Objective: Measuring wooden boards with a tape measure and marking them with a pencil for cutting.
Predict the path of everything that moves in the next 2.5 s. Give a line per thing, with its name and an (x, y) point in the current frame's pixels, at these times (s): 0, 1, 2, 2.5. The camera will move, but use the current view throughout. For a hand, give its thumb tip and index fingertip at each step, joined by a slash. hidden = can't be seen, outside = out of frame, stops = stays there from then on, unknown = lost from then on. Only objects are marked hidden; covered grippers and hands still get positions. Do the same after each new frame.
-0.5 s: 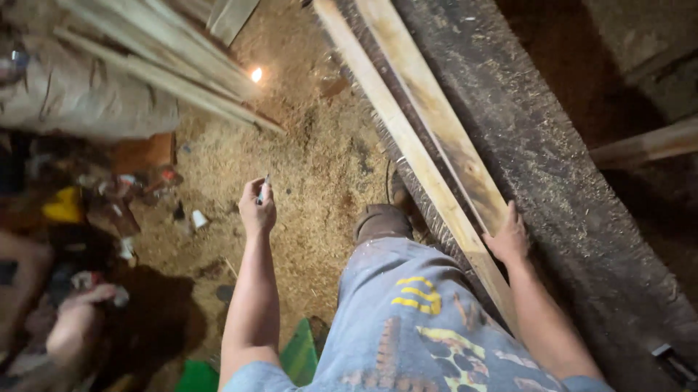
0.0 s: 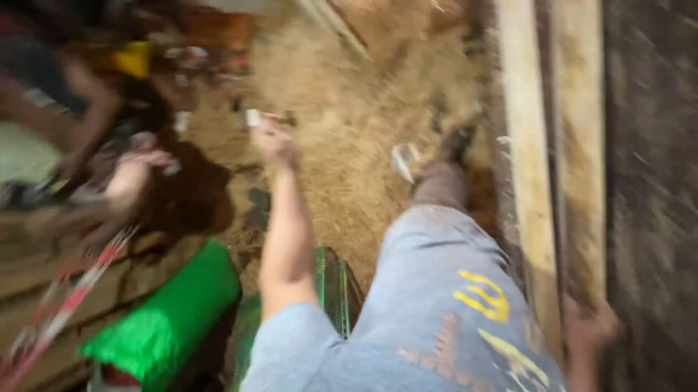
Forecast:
wide wooden board with dark stain: (582, 207) (478, 73) (584, 118) (568, 115)
narrow pale wooden board: (536, 223) (458, 112) (531, 149) (525, 136)
left hand: (279, 129)/(287, 127) (347, 54)/(350, 30) outside outside
right hand: (596, 308)/(600, 315) (551, 138)/(549, 138) (524, 135)/(601, 126) (519, 116)/(587, 106)

